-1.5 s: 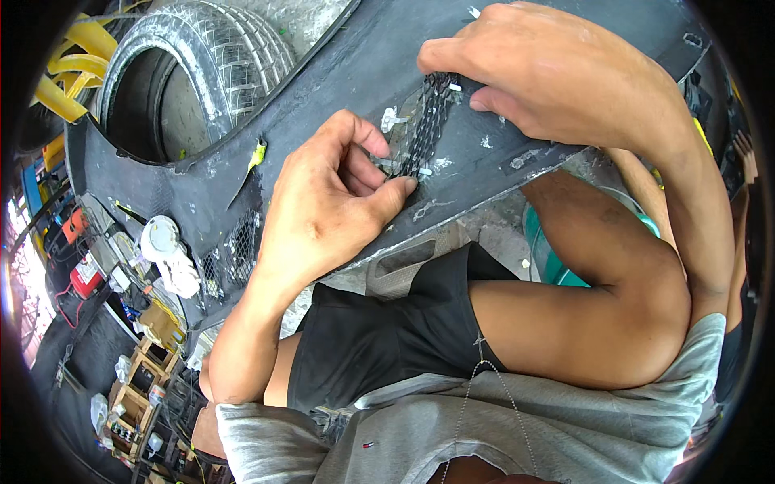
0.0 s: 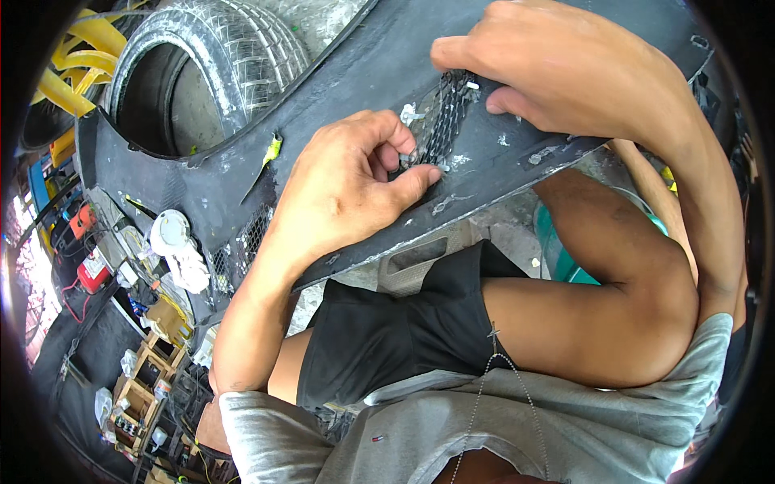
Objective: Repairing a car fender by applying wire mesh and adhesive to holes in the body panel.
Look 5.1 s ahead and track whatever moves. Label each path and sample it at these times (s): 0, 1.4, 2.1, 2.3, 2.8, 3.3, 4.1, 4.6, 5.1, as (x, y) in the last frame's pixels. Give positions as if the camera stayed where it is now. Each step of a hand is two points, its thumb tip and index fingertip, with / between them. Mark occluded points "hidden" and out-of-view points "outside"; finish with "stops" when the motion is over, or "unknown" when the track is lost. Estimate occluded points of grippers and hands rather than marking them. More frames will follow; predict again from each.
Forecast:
black wire mesh piece, wider strip: (444, 119) (437, 127) (435, 106) (438, 120) (431, 119) (439, 123) (438, 146) (440, 160) (433, 163)
left hand: (422, 179)/(399, 161) (421, 179)/(403, 161) (422, 166)/(393, 143) (421, 173)/(396, 146) (419, 173)/(391, 152) (422, 170)/(388, 150) (419, 205)/(392, 183) (457, 126)/(420, 132) (448, 122)/(413, 133)
right hand: (517, 104)/(487, 64) (464, 93)/(431, 75) (485, 57)/(471, 53) (487, 66)/(476, 64) (500, 76)/(495, 78) (467, 73)/(460, 72) (560, 235)/(571, 182) (568, 217)/(560, 191) (564, 216)/(562, 194)

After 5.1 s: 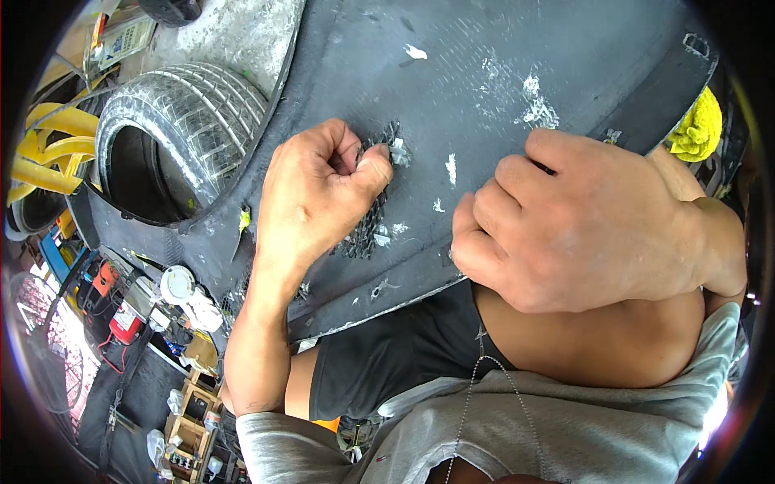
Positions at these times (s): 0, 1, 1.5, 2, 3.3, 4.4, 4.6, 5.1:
black wire mesh piece, wider strip: (373, 203) (368, 197) (384, 159) (385, 155) (375, 194) (427, 221) (297, 202) (279, 253)
left hand: (380, 156)/(347, 177) (394, 132)/(366, 140) (378, 187)/(359, 179) (404, 163)/(363, 143) (365, 178)/(351, 178) (390, 246)/(382, 226) (271, 220)/(266, 208) (263, 260)/(258, 241)
right hand: (520, 236)/(512, 213) (517, 228)/(512, 214) (521, 226)/(512, 212) (518, 225)/(505, 205) (518, 228)/(501, 207) (511, 227)/(484, 205) (518, 208)/(489, 188) (521, 215)/(492, 193)

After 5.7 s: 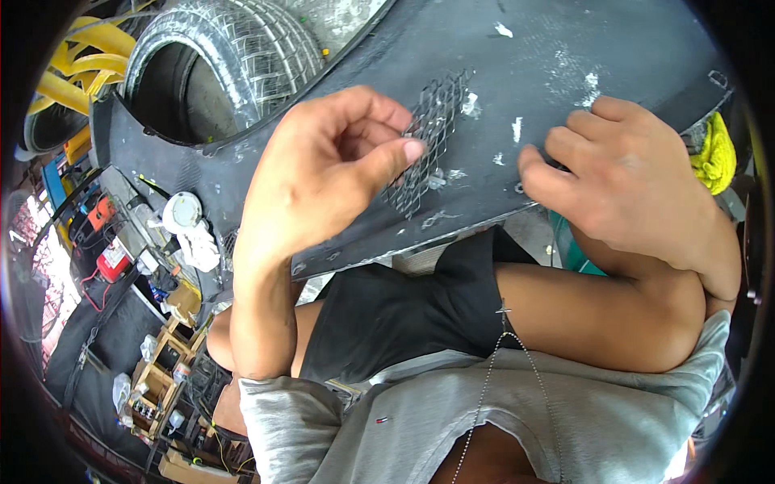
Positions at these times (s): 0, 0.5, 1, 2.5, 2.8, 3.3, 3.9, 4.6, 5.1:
black wire mesh piece, wider strip: (430, 139) (429, 141) (427, 141) (435, 149) (457, 152) (328, 197) (320, 199) (249, 220) (324, 204)
black wire mesh piece, narrower strip: (320, 206) (320, 206) (320, 206) (320, 206) (320, 206) (320, 206) (320, 206) (309, 196) (293, 199)
left hand: (410, 153)/(401, 132) (418, 149)/(402, 149) (415, 143)/(405, 148) (419, 146)/(405, 164) (428, 158)/(416, 165) (315, 205)/(310, 209) (304, 210)/(304, 213) (237, 233)/(240, 239) (308, 209)/(302, 216)
right hand: (567, 182)/(550, 158) (570, 184)/(552, 162) (571, 183)/(554, 164) (567, 184)/(549, 164) (569, 188)/(548, 165) (575, 184)/(555, 156) (510, 255)/(506, 168) (347, 160)/(331, 156) (231, 187)/(220, 169)

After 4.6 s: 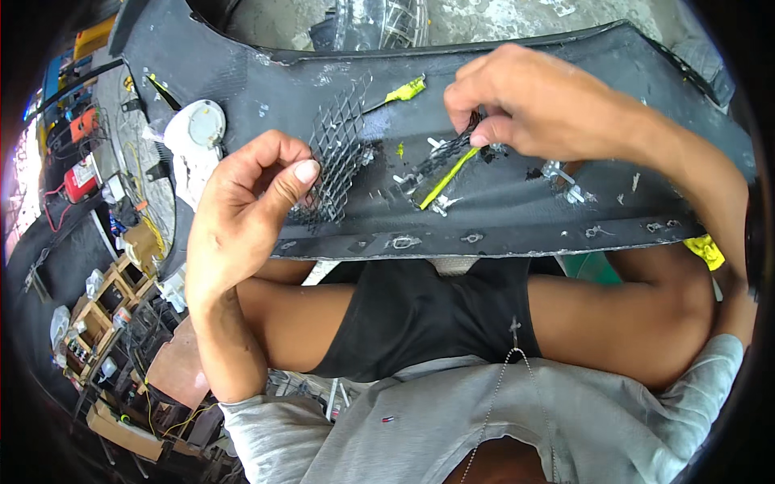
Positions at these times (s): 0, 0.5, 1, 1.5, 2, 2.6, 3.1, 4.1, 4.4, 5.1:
black wire mesh piece, wider strip: (337, 155) (430, 170) (434, 176) (438, 174) (436, 173) (445, 170) (446, 169) (443, 168) (449, 171) (459, 177)
black wire mesh piece, narrower strip: (443, 154) (596, 159) (579, 144) (577, 144) (569, 82) (571, 77) stops
left hand: (314, 165)/(310, 176) (412, 169)/(392, 175) (413, 174)/(393, 175) (424, 168)/(390, 170) (427, 166)/(402, 168) (431, 163)/(406, 167) (432, 165)/(407, 169) (432, 162)/(416, 167) (435, 165)/(419, 170) (448, 174)/(424, 178)
right hand: (488, 135)/(471, 123) (449, 91)/(423, 61) (617, 124)/(605, 101) (671, 138)/(663, 124) (622, 100)/(611, 78) (507, 135)/(495, 114) (503, 135)/(490, 121) (503, 136)/(485, 119) (507, 138)/(487, 128) (511, 130)/(505, 126)

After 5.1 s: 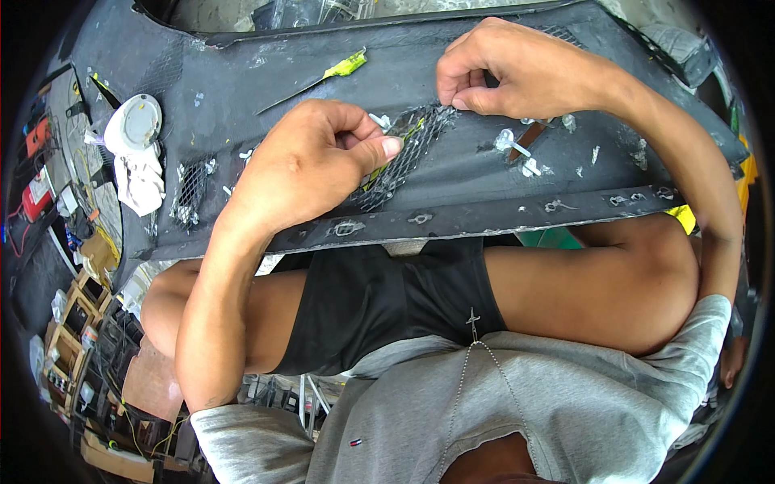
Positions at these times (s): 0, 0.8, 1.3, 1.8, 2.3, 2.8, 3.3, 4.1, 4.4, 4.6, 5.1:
black wire mesh piece, wider strip: (407, 154) (393, 153) (396, 147) stops
left hand: (394, 150)/(369, 156) (384, 148)/(362, 149) (367, 200)/(332, 197) (363, 193)/(330, 196) (352, 186)/(320, 192) (339, 187)/(319, 159) (355, 184)/(320, 161) (354, 180)/(320, 157) (355, 181)/(318, 160) (359, 178)/(322, 166) (357, 179)/(319, 168)
right hand: (464, 101)/(457, 97) (444, 115)/(427, 101) (447, 115)/(432, 100) (452, 113)/(431, 94) (448, 118)/(426, 95) (449, 121)/(430, 93) (446, 119)/(425, 92) (445, 111)/(426, 88) (447, 114)/(431, 94) (454, 116)/(433, 93) (447, 115)/(433, 95)

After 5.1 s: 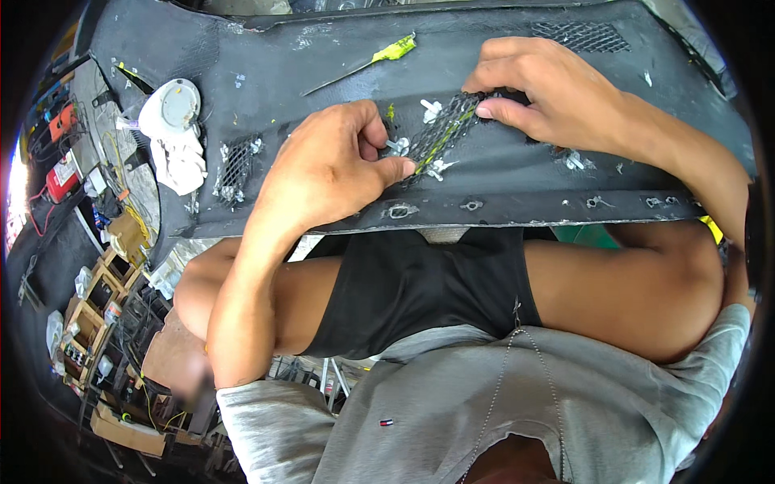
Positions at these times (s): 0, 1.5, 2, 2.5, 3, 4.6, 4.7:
left hand: (403, 167)/(366, 155) (400, 162)/(370, 152) (395, 165)/(387, 144) (398, 163)/(388, 163) (405, 157)/(393, 160) stops
right hand: (493, 110)/(479, 89) (471, 90)/(428, 92) (471, 92)/(427, 95) (471, 110)/(452, 113) (462, 113)/(453, 107) (451, 113)/(454, 111) (459, 118)/(450, 112)

